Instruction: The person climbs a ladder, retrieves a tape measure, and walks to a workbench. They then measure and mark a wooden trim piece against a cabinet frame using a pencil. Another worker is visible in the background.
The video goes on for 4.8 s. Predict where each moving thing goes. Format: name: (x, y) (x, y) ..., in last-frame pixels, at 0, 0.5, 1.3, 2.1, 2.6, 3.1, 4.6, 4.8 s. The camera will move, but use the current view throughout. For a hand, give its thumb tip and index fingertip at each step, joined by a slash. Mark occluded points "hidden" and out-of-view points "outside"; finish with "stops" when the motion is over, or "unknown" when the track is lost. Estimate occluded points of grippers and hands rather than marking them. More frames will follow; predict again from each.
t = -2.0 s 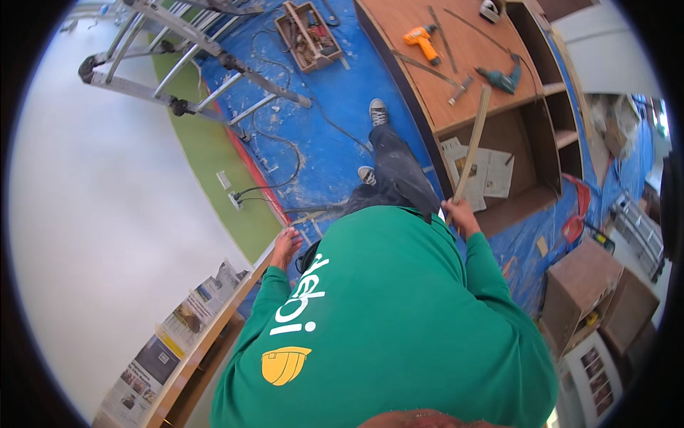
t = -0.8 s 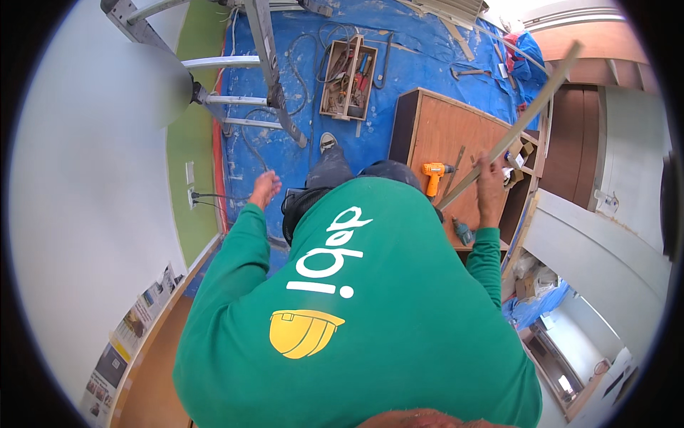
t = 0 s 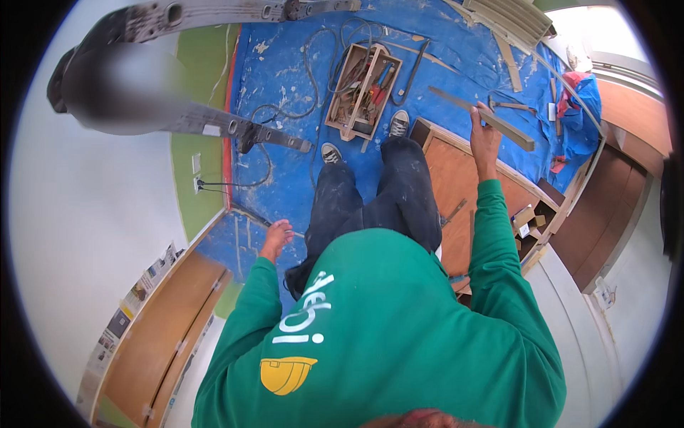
long thin wooden trim strip: (481, 114) (478, 107) (465, 106) (466, 121) (453, 118) (444, 122) (444, 131) (442, 130)
left hand: (286, 219)/(288, 218) (337, 150)/(337, 149) (339, 158)/(341, 159) (278, 133)/(269, 122) (91, 47)/(91, 50) (88, 49)/(93, 44) (80, 47)/(81, 40) (79, 48)/(82, 40)
right hand: (474, 108)/(479, 103) (502, 118)/(507, 116) (507, 123)/(517, 131) (491, 144)/(497, 148) (462, 125)/(464, 130) (450, 138)/(452, 142) (457, 151)/(460, 155) (456, 153)/(460, 156)

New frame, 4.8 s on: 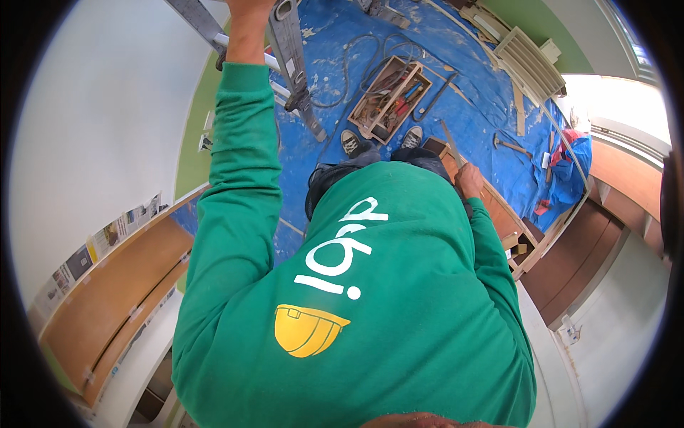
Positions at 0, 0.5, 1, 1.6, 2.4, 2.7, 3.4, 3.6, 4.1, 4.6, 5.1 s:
right hand: (461, 169)/(463, 172) (463, 168)/(465, 172) (465, 166)/(467, 171) (463, 165)/(466, 170) (463, 167)/(465, 171) (463, 164)/(466, 168) (473, 157)/(479, 162) (473, 158)/(479, 163) (471, 158)/(477, 163) (468, 154)/(474, 158) (465, 152)/(473, 156)

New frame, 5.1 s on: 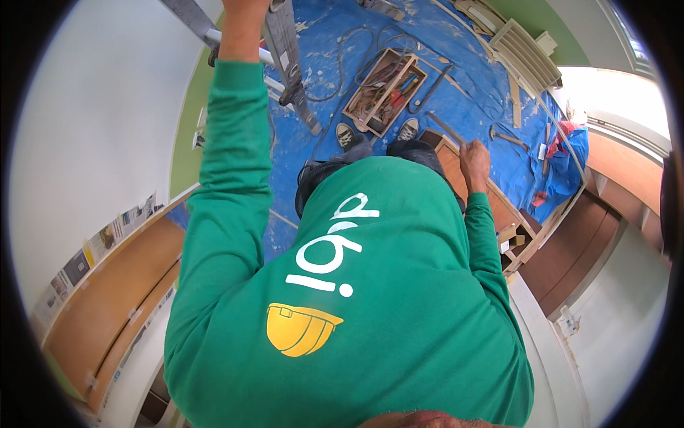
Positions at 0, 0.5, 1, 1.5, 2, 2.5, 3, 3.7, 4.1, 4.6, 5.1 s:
long thin wooden trim strip: (449, 131) (462, 140) (457, 146) (457, 155) (467, 142) (463, 131) (368, 204) (234, 309) (219, 302) (225, 309) (230, 314)
red tape measure: hidden hidden hidden hidden (411, 115) (357, 156) (335, 223) (248, 318) (223, 316) stops
left hand: outside (399, 120)/(398, 114) (416, 78)/(401, 72) (404, 73)/(394, 69) (417, 121)/(407, 109) (363, 152)/(359, 140) (323, 212)/(335, 196) (246, 334)/(239, 316) (223, 336)/(223, 322) (212, 350)/(210, 345) (253, 405)/(248, 403)
right hand: (462, 145)/(470, 148) (482, 177)/(485, 180) (490, 193)/(493, 196) (485, 196)/(486, 203) (489, 185)/(493, 184) (482, 147)/(489, 145) (386, 194)/(383, 182) (237, 311)/(227, 309) (232, 311)/(226, 306) (222, 301)/(222, 298) (221, 320)/(218, 315)

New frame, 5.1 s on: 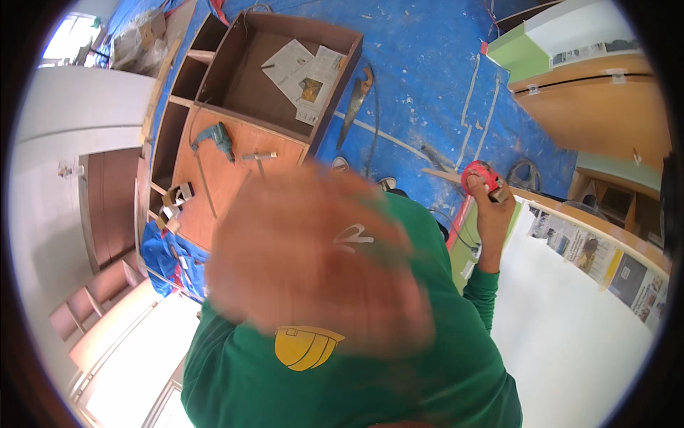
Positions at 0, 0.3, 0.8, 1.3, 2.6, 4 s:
red tape measure: (479, 178) (484, 173) (445, 179) (445, 190) hidden (481, 175)
left hand: (395, 282)/(426, 249) (287, 153)/(281, 151) (321, 228)/(323, 231) (320, 203)/(321, 205) (323, 184)/(325, 185) (320, 162)/(320, 161)
right hand: (475, 177)/(481, 172) (479, 171)/(484, 168) (441, 175)/(444, 175) (443, 184)/(439, 191) unknown

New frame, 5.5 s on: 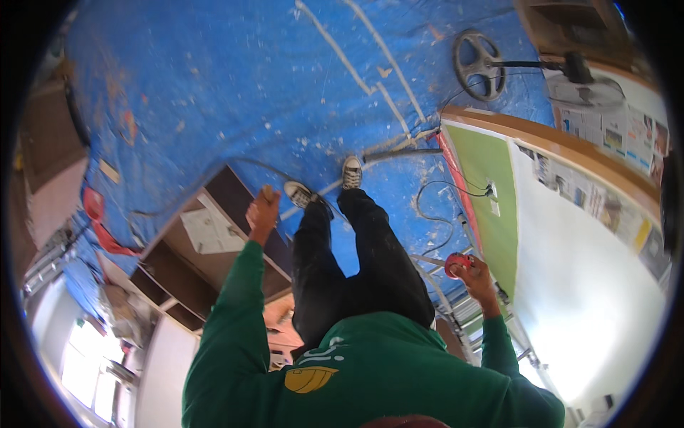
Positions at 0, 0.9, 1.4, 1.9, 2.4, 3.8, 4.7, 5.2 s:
long thin wooden trim strip: (440, 263) (458, 205) hidden hidden hidden (617, 45) (619, 97) (615, 110)
red tape measure: (457, 265) (453, 198) (445, 185) (475, 127) (526, 76) (615, 38) (619, 93) (615, 110)
wooden-handled hand saw: (268, 194) (557, 39) (556, 11) hidden hidden hidden (624, 75) (625, 108)
left hand: (280, 192)/(267, 192) (584, 48)/(555, 22) (584, 37)/(575, 27) unknown
right hand: (453, 267)/(455, 260) (457, 197)/(448, 203) (448, 177)/(436, 186) (476, 115)/(464, 131) (532, 70)/(517, 73) unknown

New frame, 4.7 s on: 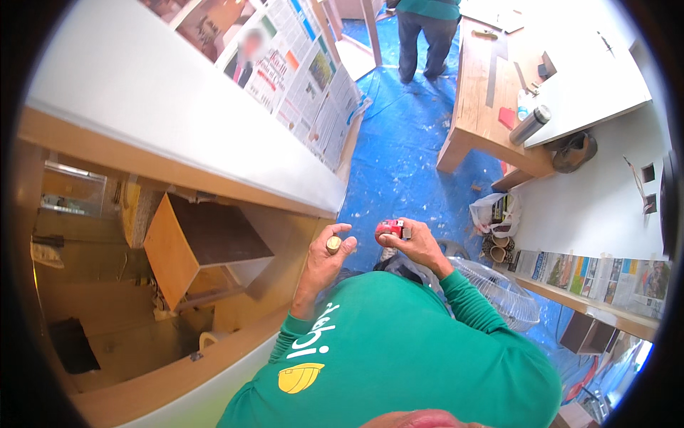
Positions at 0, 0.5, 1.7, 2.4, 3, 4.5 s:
long thin wooden trim strip: (406, 232) (426, 210) (423, 59) (431, 34) (427, 21) (415, 3)
red tape measure: (390, 230) (415, 203) (411, 58) (421, 33) (419, 22) (405, 4)
wooden-handled hand saw: (335, 247) (369, 174) outside outside outside outside
left hand: (355, 239)/(351, 229) (369, 154)/(368, 148) outside outside outside outside
right hand: (384, 236)/(388, 229) (408, 205)/(414, 204) (406, 57)/(408, 61) (418, 31)/(418, 37) (417, 19)/(418, 24) (403, 2)/(404, 8)

